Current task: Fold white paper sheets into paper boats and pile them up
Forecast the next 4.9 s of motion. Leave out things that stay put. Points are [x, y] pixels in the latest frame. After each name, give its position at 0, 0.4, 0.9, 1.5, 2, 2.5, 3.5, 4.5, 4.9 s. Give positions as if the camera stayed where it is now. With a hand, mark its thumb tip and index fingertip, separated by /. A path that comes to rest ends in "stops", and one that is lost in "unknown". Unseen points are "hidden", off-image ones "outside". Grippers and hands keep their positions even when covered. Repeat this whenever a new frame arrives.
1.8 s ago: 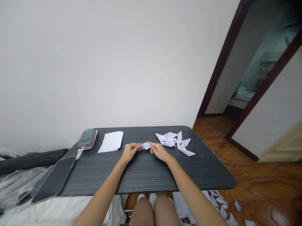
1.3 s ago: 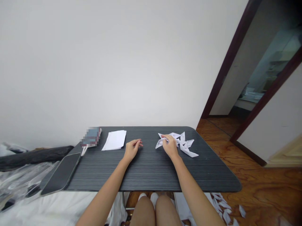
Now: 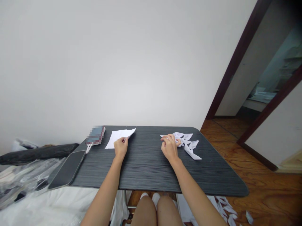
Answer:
white paper sheet: [124, 134] [124, 136] [124, 136] [140, 128] [153, 137] [151, 137] [153, 145] stops
left hand: [128, 138]/[128, 139] [128, 146]/[128, 142] [125, 144]/[126, 143] [135, 137]/[137, 136] [147, 134]/[146, 135] [152, 142]/[153, 144] [151, 141]/[152, 141] [151, 137]/[151, 137] [151, 137]/[151, 137]
right hand: [166, 143]/[161, 141] [165, 143]/[160, 142] [165, 143]/[160, 143] [159, 145]/[160, 150] [164, 139]/[160, 138] [159, 140]/[153, 133] [156, 140]/[154, 138] [158, 138]/[158, 138] [157, 139]/[157, 138]

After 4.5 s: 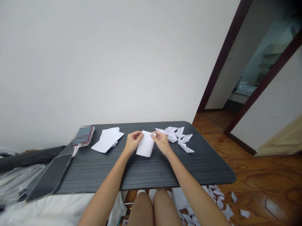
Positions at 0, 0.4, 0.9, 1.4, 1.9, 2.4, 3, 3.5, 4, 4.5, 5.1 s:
white paper sheet: [146, 144] [145, 144] [146, 144] [146, 144] [146, 142] [144, 139] [144, 139] [144, 137] [149, 136] [149, 139] [151, 139]
left hand: [144, 135]/[144, 134] [144, 134]/[144, 134] [144, 134]/[145, 135] [144, 135]/[145, 136] [141, 133]/[143, 135] [136, 130]/[138, 132] [143, 137]/[148, 132] [137, 133]/[139, 132] [144, 135]/[144, 135] [144, 133]/[148, 137] [145, 134]/[148, 140]
right hand: [151, 135]/[151, 135] [150, 136]/[150, 134] [151, 135]/[150, 134] [151, 135]/[151, 134] [152, 134]/[151, 137] [148, 138]/[147, 142] [150, 139]/[147, 139] [156, 133]/[153, 135] [151, 135]/[150, 134] stops

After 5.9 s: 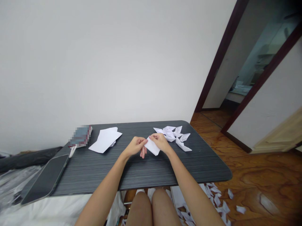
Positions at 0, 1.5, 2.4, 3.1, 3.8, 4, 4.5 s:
white paper sheet: [151, 146] [151, 138] [149, 134] [150, 139] stops
left hand: [149, 140]/[147, 149] [143, 137]/[146, 132] [143, 137]/[144, 135] [145, 137]/[146, 134] [145, 137]/[146, 132] [148, 139]/[147, 132] [145, 142]/[149, 136]
right hand: [149, 136]/[149, 140] [153, 133]/[152, 135] [150, 140]/[149, 135] [151, 134]/[152, 137] [150, 138]/[154, 125] [149, 140]/[154, 125] [153, 141]/[150, 134]

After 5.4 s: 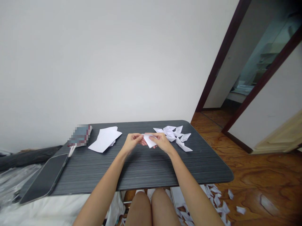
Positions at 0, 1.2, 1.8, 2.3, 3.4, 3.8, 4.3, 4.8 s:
white paper sheet: [150, 141] [150, 142] [149, 144] [148, 145] [148, 140] [144, 145] [143, 152] [143, 151]
left hand: [144, 136]/[147, 140] [144, 134]/[144, 141] [145, 134]/[145, 143] [145, 135]/[144, 142] [143, 136]/[146, 135] [145, 137]/[145, 138] [141, 155]/[144, 150] [141, 154]/[144, 151]
right hand: [149, 138]/[144, 135] [149, 139]/[144, 138] [150, 142]/[144, 143] [147, 142]/[143, 139] [148, 138]/[147, 135] [146, 140]/[148, 141] [145, 147]/[143, 148] [143, 156]/[140, 153]

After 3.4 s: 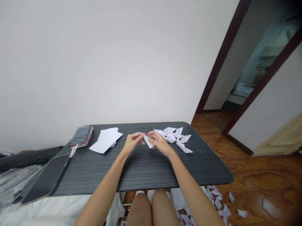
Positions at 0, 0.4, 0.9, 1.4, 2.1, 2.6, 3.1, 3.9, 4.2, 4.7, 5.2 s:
white paper sheet: [149, 141] [145, 146] [144, 153] [144, 152] [140, 150] stops
left hand: [144, 137]/[147, 136] [146, 138]/[146, 139] [142, 156]/[145, 151] [142, 155]/[144, 152] [135, 148]/[137, 149] [136, 153]/[140, 152] [134, 153]/[134, 157] [136, 149]/[136, 149] [136, 156]/[138, 156] [135, 152]/[136, 150] [138, 158]/[145, 155]
right hand: [149, 139]/[148, 136] [147, 141]/[149, 142] [146, 148]/[143, 149] [143, 157]/[141, 154] [146, 148]/[146, 149] [147, 153]/[140, 151] [148, 154]/[146, 154] [145, 147]/[144, 148] [146, 152]/[144, 154] [147, 150]/[144, 148] [148, 156]/[140, 154]

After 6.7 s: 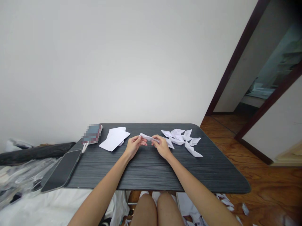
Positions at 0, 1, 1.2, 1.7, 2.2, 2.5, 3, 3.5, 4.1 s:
white paper sheet: [147, 138] [148, 142] [148, 143] [150, 142] [150, 136] [149, 136] [150, 137] [150, 139] [151, 143]
right hand: [152, 140]/[151, 140] [157, 141]/[153, 138] [157, 141]/[153, 140] [158, 140]/[156, 140] [157, 137]/[156, 141] [156, 138]/[156, 141] [158, 136]/[159, 136] [158, 140]/[156, 137] [158, 138]/[156, 138]

